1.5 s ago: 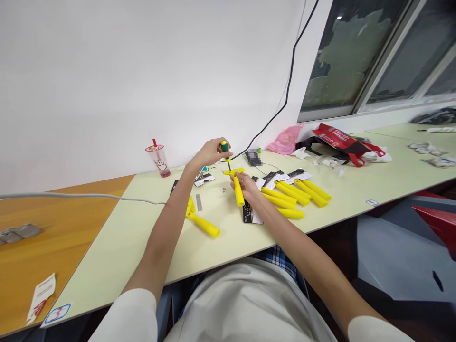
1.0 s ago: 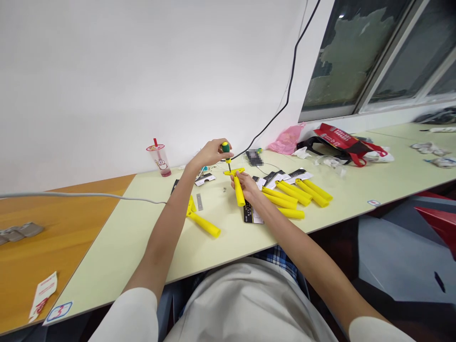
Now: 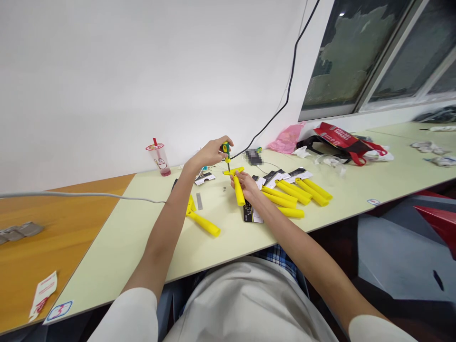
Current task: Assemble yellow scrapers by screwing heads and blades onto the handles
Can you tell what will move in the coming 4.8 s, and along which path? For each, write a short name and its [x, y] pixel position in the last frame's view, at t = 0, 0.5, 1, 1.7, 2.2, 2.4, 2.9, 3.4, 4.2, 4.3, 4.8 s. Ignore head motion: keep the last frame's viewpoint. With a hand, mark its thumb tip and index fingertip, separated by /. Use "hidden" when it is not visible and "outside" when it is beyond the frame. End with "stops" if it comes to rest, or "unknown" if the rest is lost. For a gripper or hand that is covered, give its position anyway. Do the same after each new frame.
left hand: [227, 156]/[233, 148] [229, 146]/[228, 146] [232, 148]/[230, 142] [237, 153]/[239, 150] [232, 148]/[230, 144] [229, 150]/[230, 142] [219, 150]/[229, 144] [229, 148]/[228, 141] [234, 139]/[228, 139] [240, 140]/[231, 142] [241, 143]/[238, 143]

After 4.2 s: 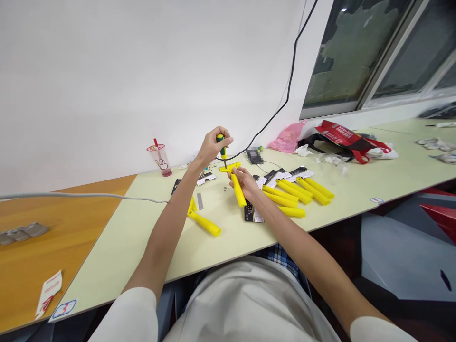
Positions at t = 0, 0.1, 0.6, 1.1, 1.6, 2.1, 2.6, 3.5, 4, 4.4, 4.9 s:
green and yellow screwdriver: [222, 148] [223, 149] [225, 156] [222, 152] [228, 153] [228, 150] [225, 152] [235, 148] [236, 148] [234, 151] [231, 147]
left hand: [233, 139]/[228, 139] [239, 140]/[230, 142] [241, 143]/[238, 143] [227, 146]/[223, 146] [222, 153]/[234, 151] [232, 150]/[232, 140] [225, 153]/[230, 149] [234, 148]/[242, 140] [236, 147]/[246, 139] [234, 151]/[245, 145] [239, 152]/[235, 151]

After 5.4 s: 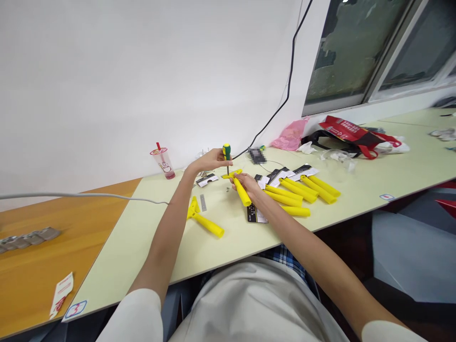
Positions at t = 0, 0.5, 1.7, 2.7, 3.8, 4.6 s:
green and yellow screwdriver: [227, 155] [227, 156] [237, 155] [234, 156] [226, 157] [221, 158]
left hand: [237, 165]/[232, 163] [231, 170]/[233, 163] [226, 178]/[227, 176] [231, 162]/[232, 151] [233, 151]/[233, 147] [228, 149]/[225, 147]

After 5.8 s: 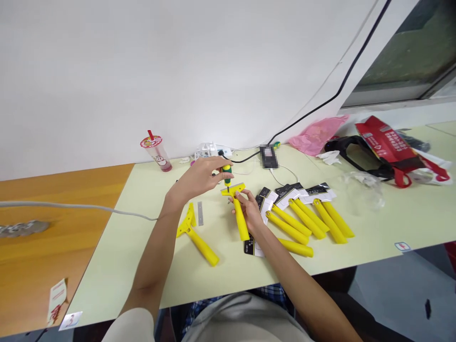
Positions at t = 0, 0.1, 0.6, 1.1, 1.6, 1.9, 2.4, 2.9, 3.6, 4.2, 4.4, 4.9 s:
green and yellow screwdriver: [227, 177] [225, 175] [227, 178] [229, 182] [226, 185] [225, 185] [213, 164] [211, 168] [216, 171] [216, 170] [212, 168] [208, 168]
yellow scraper: [239, 214] [238, 211] [239, 212] [238, 212] [238, 213] [238, 214] [245, 202] [245, 203] [245, 204] [244, 205] [240, 206] [220, 208]
left hand: [233, 173]/[234, 169] [230, 173]/[233, 170] [235, 177]/[235, 175] [239, 183]/[238, 176] [235, 187]/[235, 180] [235, 185]/[232, 183] [215, 158]/[214, 154] [216, 166]/[217, 162] [222, 172]/[222, 169] [222, 170]/[224, 166] [219, 166]/[221, 162] [214, 167]/[215, 162]
right hand: [235, 192]/[241, 191] [234, 192]/[241, 191] [232, 192]/[239, 191] [232, 193]/[238, 192] [230, 195]/[236, 194] [229, 195]/[237, 194] [237, 184]/[246, 184] [236, 184]/[243, 182] [235, 186]/[241, 183] [234, 187]/[241, 184] [232, 187]/[239, 185] [211, 190]/[218, 189]

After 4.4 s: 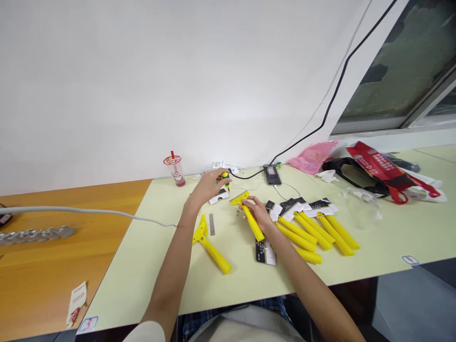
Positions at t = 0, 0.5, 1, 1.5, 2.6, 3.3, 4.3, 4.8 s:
yellow scraper: [249, 216] [231, 218] stops
right hand: [241, 198]/[247, 197] [223, 201]/[229, 200] [223, 204]/[229, 203] stops

